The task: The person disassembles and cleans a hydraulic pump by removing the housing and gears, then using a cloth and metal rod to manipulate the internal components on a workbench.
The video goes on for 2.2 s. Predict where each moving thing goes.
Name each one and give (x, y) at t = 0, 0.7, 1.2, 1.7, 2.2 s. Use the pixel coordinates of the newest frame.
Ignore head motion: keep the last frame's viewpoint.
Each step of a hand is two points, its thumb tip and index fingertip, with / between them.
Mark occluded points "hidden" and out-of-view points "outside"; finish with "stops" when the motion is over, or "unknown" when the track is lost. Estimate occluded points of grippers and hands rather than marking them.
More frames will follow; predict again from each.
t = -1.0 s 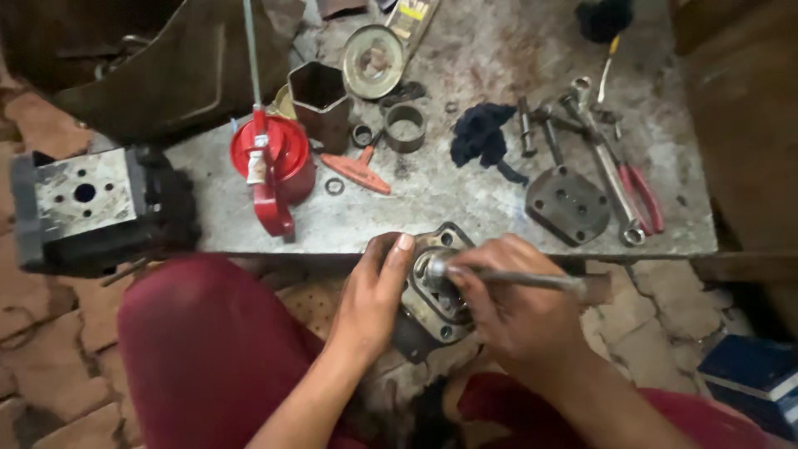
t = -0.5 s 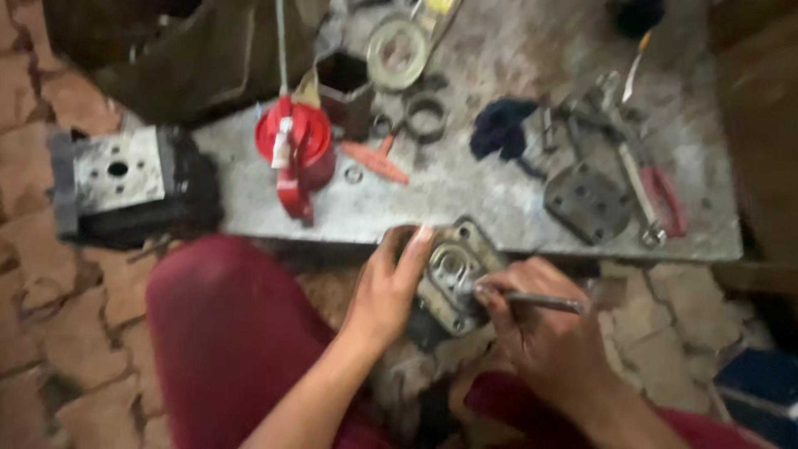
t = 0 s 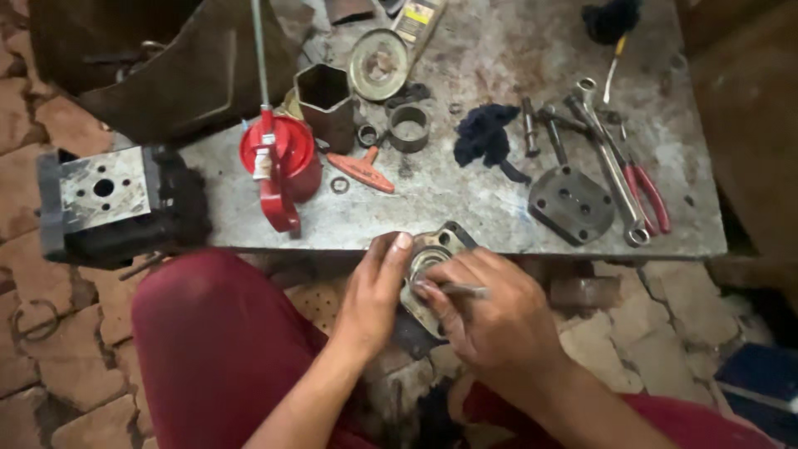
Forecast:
hydraulic pump housing with exposed gears: (431, 286) (440, 291) (439, 300) (437, 293) (418, 282)
metal rod with flared valve head: (451, 289) (467, 166) (461, 169) stops
left hand: (399, 247)/(407, 242) (396, 248)/(401, 241) (399, 257)/(403, 248) (416, 277)/(408, 252) (380, 265)/(392, 242)
right hand: (427, 293)/(435, 285) (465, 186)/(487, 183) (468, 315)/(488, 287) (471, 300)/(480, 284) (463, 300)/(476, 283)

